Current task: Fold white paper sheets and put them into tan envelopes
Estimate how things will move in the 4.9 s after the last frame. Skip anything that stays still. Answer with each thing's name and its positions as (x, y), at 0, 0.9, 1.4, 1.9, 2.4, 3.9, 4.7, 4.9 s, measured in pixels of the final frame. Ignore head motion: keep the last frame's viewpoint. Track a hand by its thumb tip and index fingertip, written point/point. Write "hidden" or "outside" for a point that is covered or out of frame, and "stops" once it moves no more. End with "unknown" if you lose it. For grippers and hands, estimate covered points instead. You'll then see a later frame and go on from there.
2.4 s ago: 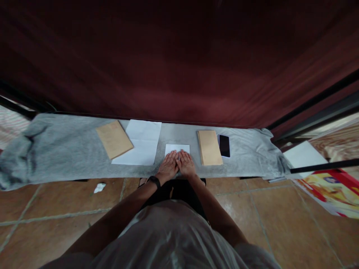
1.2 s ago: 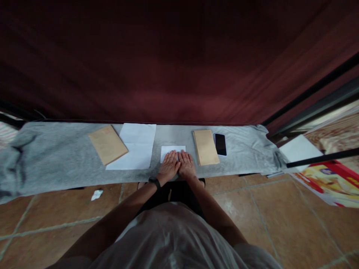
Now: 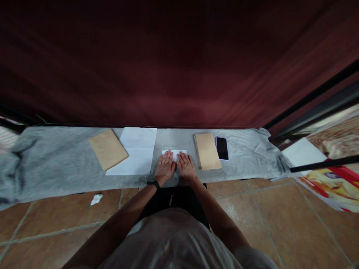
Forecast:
left hand: (173, 164)/(173, 154) (176, 164)/(173, 154) (186, 166)/(188, 159) (187, 162)/(188, 154) (188, 160)/(187, 152) (175, 176)/(176, 165) unknown
right hand: (178, 163)/(177, 156) (183, 170)/(183, 162) (184, 171)/(183, 164) (183, 171)/(182, 164) (184, 170)/(183, 163) (177, 174)/(176, 165) (182, 173)/(184, 163) (177, 172)/(177, 163)

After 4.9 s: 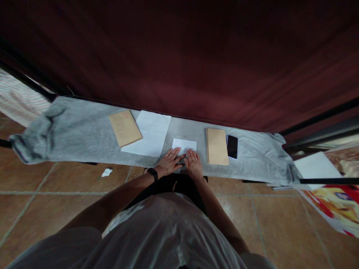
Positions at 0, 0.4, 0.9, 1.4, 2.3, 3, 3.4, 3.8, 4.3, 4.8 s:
left hand: (182, 166)/(185, 156) (181, 165)/(185, 156) (182, 165)/(185, 155) (181, 165)/(183, 156) (181, 165)/(184, 155) (191, 158)/(195, 152) (193, 154)/(198, 148) (196, 153)/(198, 146) stops
right hand: (186, 160)/(187, 152) (185, 160)/(186, 151) (190, 156)/(191, 149) (182, 155)/(182, 148) (188, 158)/(188, 151) (193, 161)/(192, 155) stops

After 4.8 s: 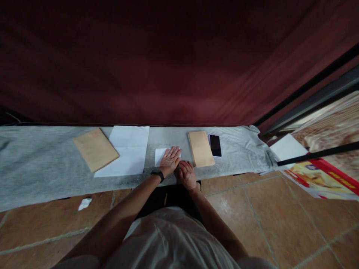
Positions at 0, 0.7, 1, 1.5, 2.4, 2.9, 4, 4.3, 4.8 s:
left hand: (179, 159)/(181, 151) (178, 160)/(178, 151) (174, 159)/(173, 151) (165, 160)/(164, 151) (173, 174)/(174, 165) (167, 177)/(165, 165) (160, 164)/(159, 159) (160, 161)/(158, 160) (162, 156)/(164, 155)
right hand: (181, 170)/(178, 164) (180, 170)/(177, 164) (180, 170)/(177, 164) (180, 170)/(178, 163) (180, 171)/(177, 164) (180, 171)/(178, 163) (177, 171)/(177, 162) (178, 171)/(177, 162) (179, 160)/(175, 158)

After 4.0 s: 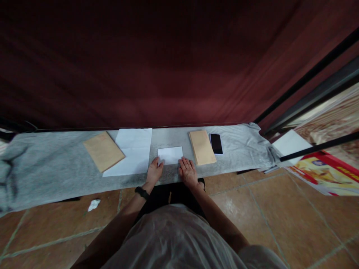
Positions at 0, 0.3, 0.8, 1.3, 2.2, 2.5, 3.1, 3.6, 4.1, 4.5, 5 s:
left hand: (163, 162)/(162, 158) (163, 159)/(161, 159) (165, 154)/(166, 153) (165, 164)/(165, 154) (176, 172)/(173, 161) (173, 175)/(168, 162) (172, 178)/(171, 165) (172, 174)/(170, 163) (170, 161)/(168, 152) (170, 162)/(166, 152) (173, 163)/(165, 153)
right hand: (180, 169)/(179, 160) (180, 169)/(180, 161) (181, 158)/(177, 156) (178, 165)/(176, 167) (176, 172)/(174, 162) (176, 171)/(174, 162) (174, 174)/(172, 165) (175, 174)/(173, 165) (176, 169)/(175, 162) (174, 160)/(175, 152) (179, 165)/(180, 157)

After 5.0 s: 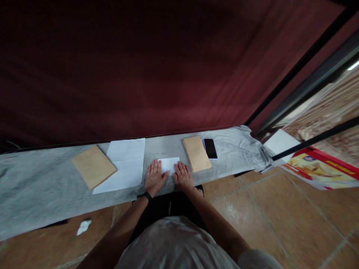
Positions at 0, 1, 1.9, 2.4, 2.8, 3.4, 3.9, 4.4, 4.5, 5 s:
left hand: (167, 172)/(159, 162) (166, 184)/(168, 175) (171, 179)/(169, 169) (168, 174)/(167, 164) (167, 173)/(163, 163) (167, 174)/(163, 163) (167, 173)/(165, 163) (164, 169)/(158, 161) (164, 169)/(158, 160) (166, 176)/(164, 166)
right hand: (174, 174)/(175, 165) (170, 178)/(170, 169) (174, 182)/(173, 172) (171, 174)/(171, 166) (170, 171)/(170, 163) (170, 171)/(170, 162) (170, 171)/(170, 162) (172, 168)/(176, 159) (169, 171)/(171, 162) (169, 175)/(170, 166)

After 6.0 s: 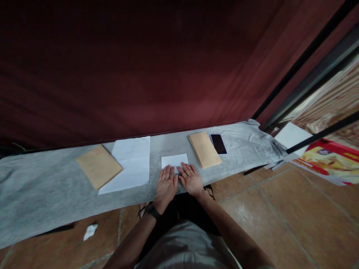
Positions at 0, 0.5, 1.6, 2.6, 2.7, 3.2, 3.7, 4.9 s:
left hand: (176, 177)/(174, 168) (173, 169)/(167, 159) (174, 170)/(166, 161) (175, 185)/(173, 173) (174, 185)/(172, 174) (175, 185)/(173, 175) (174, 185)/(173, 175) (175, 181)/(169, 170)
right hand: (179, 178)/(178, 168) (180, 177)/(178, 168) (180, 169)/(181, 160) (178, 169)/(178, 161) (172, 173)/(170, 165) (163, 166)/(161, 161) (174, 179)/(172, 170) unknown

